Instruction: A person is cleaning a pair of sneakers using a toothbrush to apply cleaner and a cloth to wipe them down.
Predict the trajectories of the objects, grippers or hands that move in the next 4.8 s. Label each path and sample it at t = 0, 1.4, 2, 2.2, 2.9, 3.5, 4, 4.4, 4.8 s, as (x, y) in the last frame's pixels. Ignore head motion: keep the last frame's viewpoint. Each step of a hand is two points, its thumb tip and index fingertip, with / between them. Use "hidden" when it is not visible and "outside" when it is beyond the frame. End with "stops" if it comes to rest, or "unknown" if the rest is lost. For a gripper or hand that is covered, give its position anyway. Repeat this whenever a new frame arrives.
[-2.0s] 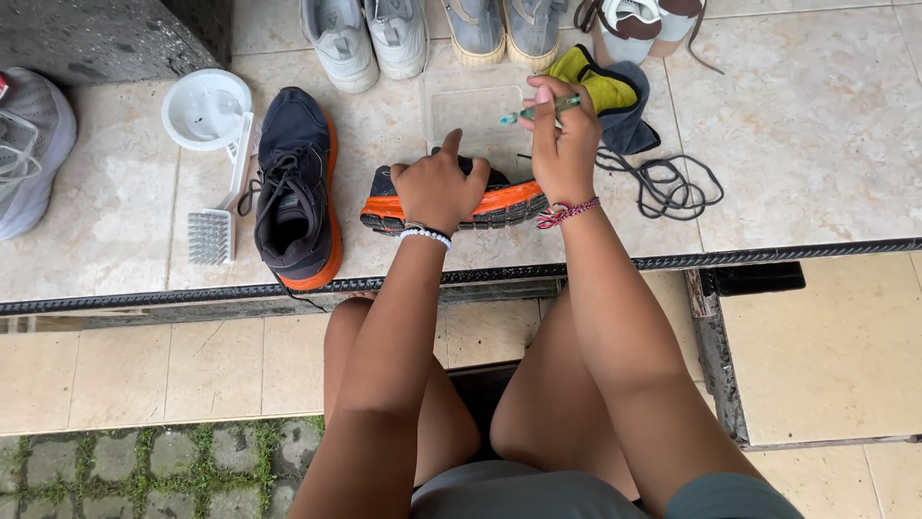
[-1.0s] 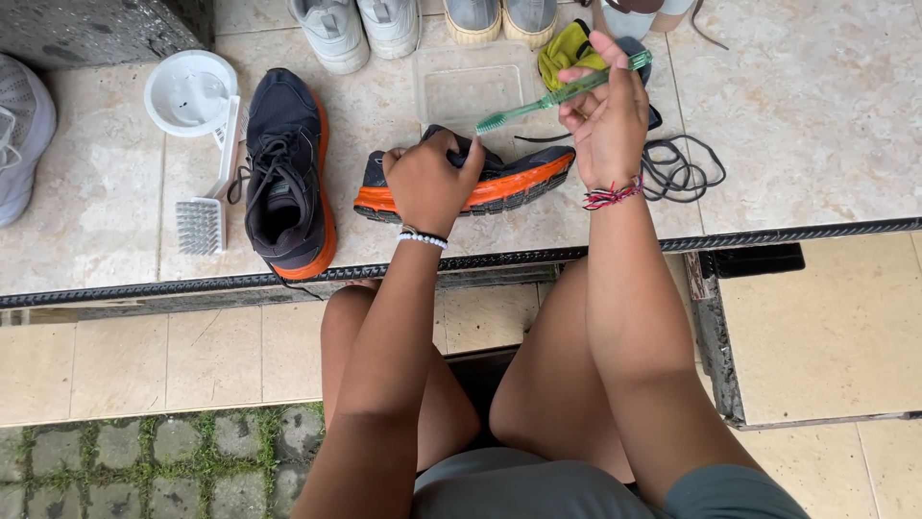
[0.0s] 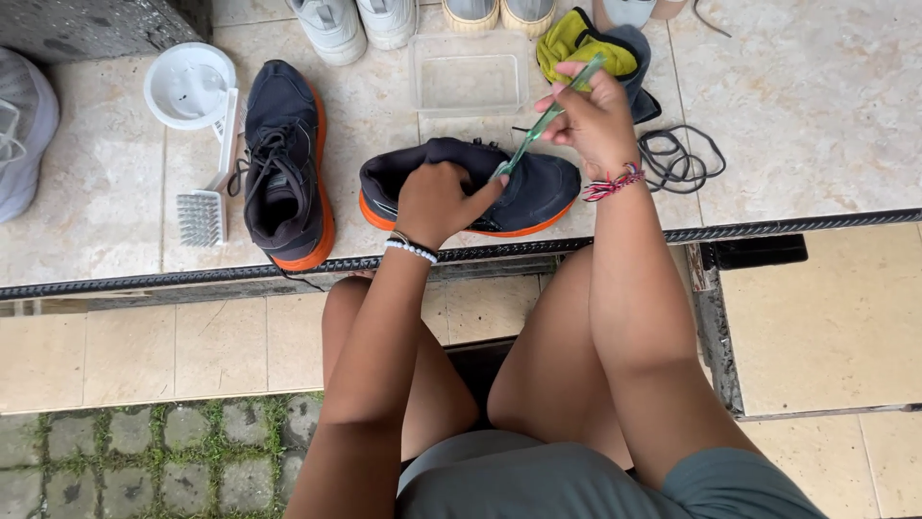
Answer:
green toothbrush: (547, 118) (541, 131) (554, 98) (556, 98) (564, 98) (559, 107) (578, 77) (552, 142) (564, 88)
left hand: (499, 180)/(461, 201) (503, 178)/(480, 195) stops
right hand: (559, 85)/(559, 67) (538, 98)/(541, 94) (553, 65)/(569, 50) (562, 66)/(577, 55) (560, 75)/(577, 43) (558, 82)/(566, 73) (582, 53)/(581, 52) (551, 103)/(548, 99) (570, 59)/(577, 43)

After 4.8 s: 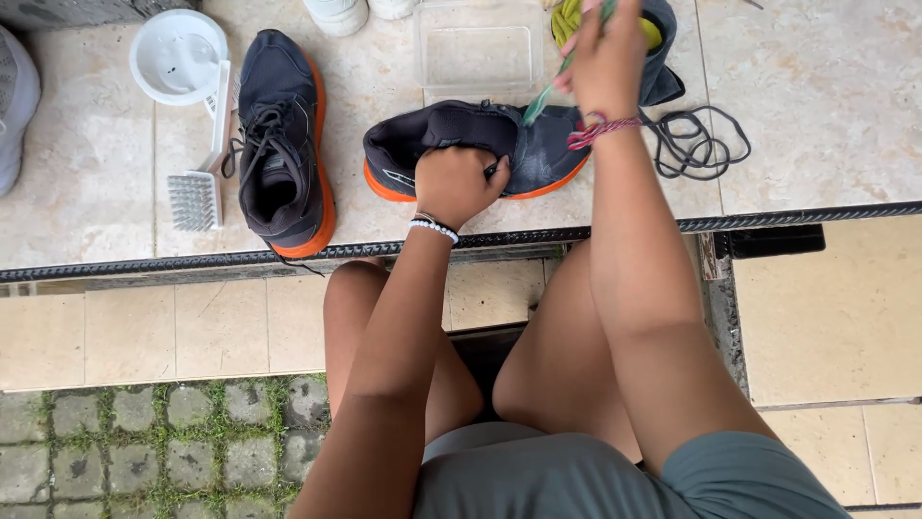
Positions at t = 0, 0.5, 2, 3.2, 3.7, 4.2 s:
navy sneaker with orange sole, unlaced: (474, 151) (476, 152) (466, 150) stops
green toothbrush: (571, 58) (583, 97) (547, 135) (534, 92) (511, 92) (564, 142)
left hand: (500, 157)/(482, 172) (501, 154)/(480, 167) (540, 163)/(496, 93) (533, 171)/(501, 112) (531, 173)/(498, 109) (529, 136)/(499, 108)
right hand: (578, 25)/(585, 8) (614, 69)/(608, 92) (546, 152)/(555, 125) (532, 107)/(531, 78) (514, 89)/(506, 85) (577, 160)/(575, 114)

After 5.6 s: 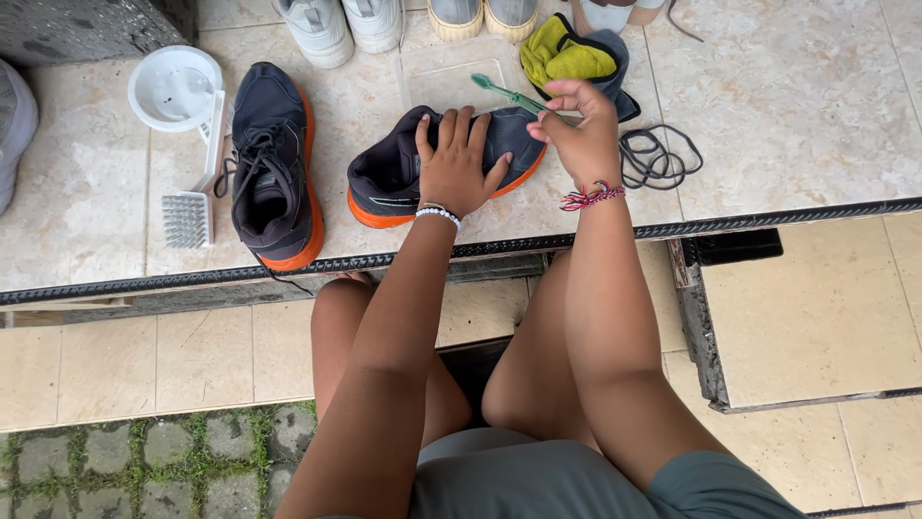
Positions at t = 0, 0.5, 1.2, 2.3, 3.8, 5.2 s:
green toothbrush: (530, 104) (510, 160) (488, 139) (548, 103) (565, 107) (543, 73)
right hand: (544, 116)/(550, 89) (571, 93)/(559, 78) (496, 150)/(495, 136) (563, 85)/(562, 77) (569, 88)/(573, 82) (550, 71)/(548, 60)

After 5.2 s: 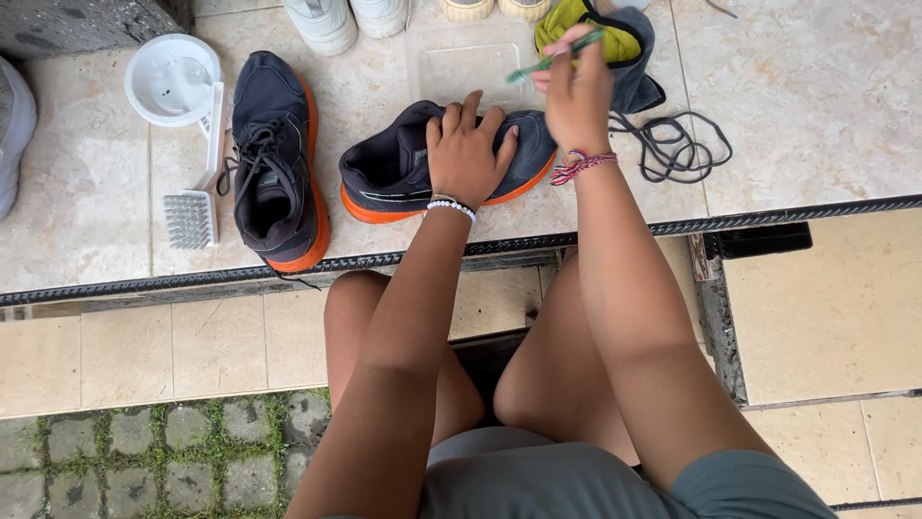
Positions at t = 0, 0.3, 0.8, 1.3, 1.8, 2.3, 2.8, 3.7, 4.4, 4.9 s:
green toothbrush: (556, 56) (550, 64) (548, 67) (540, 71) (528, 73) (539, 71) (565, 61) (560, 109) (591, 73) (566, 100)
left hand: (512, 128)/(494, 115) (513, 129)/(495, 113) (512, 130)/(493, 110) (512, 129)/(488, 104) (510, 131)/(486, 105) (507, 129)/(481, 106) (503, 132)/(477, 93) (521, 132)/(486, 120) stops
right hand: (564, 53)/(562, 42) (547, 60)/(544, 58) (550, 60)/(544, 57) (547, 65)/(537, 56) (533, 68)/(522, 63) (551, 54)/(537, 53) (578, 63)/(562, 54) (577, 63)/(570, 71) (593, 52)/(584, 59) (585, 68)/(576, 70)

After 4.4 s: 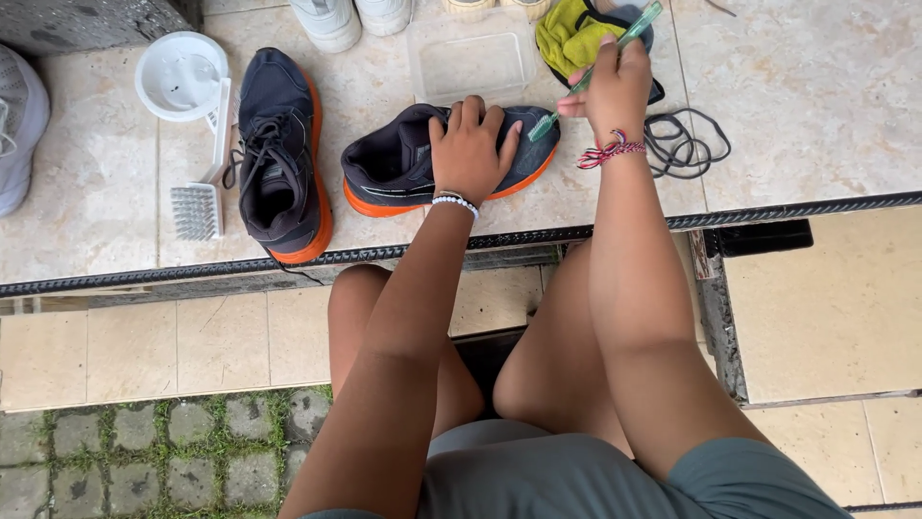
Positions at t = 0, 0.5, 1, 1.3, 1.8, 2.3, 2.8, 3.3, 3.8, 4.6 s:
navy sneaker with orange sole, unlaced: (451, 159) (452, 160) (453, 159) (452, 159) (450, 158) (454, 156) (462, 152) (463, 156) (475, 152) (479, 162)
green toothbrush: (595, 71) (571, 98) (604, 83) (607, 83) (582, 83) (584, 91) (576, 96) (572, 54) (562, 60) (536, 101)
left hand: (515, 122)/(493, 118) (504, 124)/(494, 117) (523, 126)/(493, 117) (523, 125)/(493, 118) (500, 117)/(491, 112) (416, 150)/(394, 160) (462, 113)/(449, 116) (451, 104)/(467, 118) (429, 74)/(485, 113) (467, 101)/(492, 118)
right hand: (597, 50)/(588, 56) (589, 65)/(580, 68) (617, 59)/(606, 66) (617, 59)/(629, 43) (585, 66)/(607, 50) (590, 67)/(621, 57) (581, 72)/(610, 54) (611, 44)/(607, 36) (596, 42)/(606, 28) (565, 63)/(564, 62)

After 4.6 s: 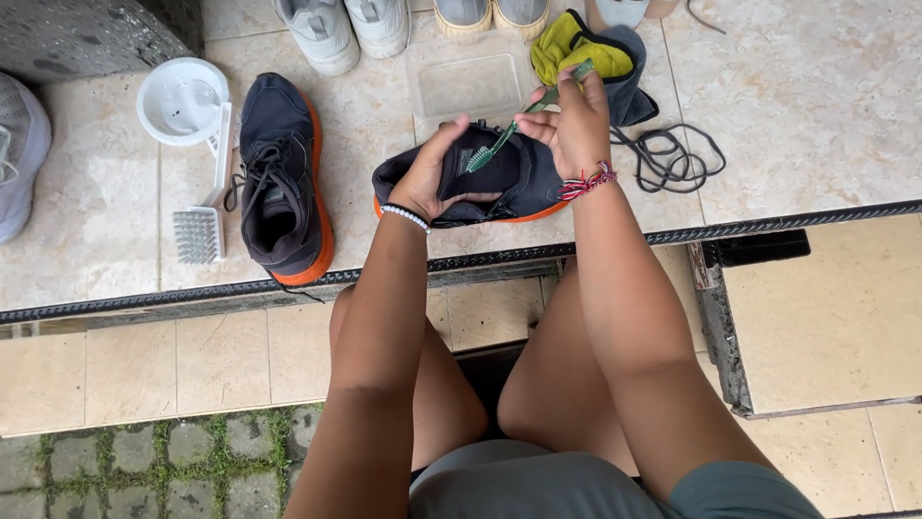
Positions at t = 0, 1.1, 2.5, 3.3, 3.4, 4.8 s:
navy sneaker with orange sole, unlaced: (474, 176) (479, 177) (482, 187) (487, 186) (485, 186) (467, 194)
green toothbrush: (530, 115) (561, 81) (465, 77) stops
yellow-green and grey cloth: (594, 65) (594, 65) (588, 65) (599, 62) (586, 70) (503, 126)
left hand: (462, 116)/(487, 132) (454, 117)/(480, 133) (494, 126)/(473, 141) (495, 151)/(473, 142) (497, 152)/(473, 128) (508, 131)/(471, 71)
right hand: (557, 78)/(556, 76) (614, 65)/(604, 63) (569, 115)/(573, 88) (647, 49)/(655, 39) (637, 57)/(649, 46) (502, 165)/(493, 148)

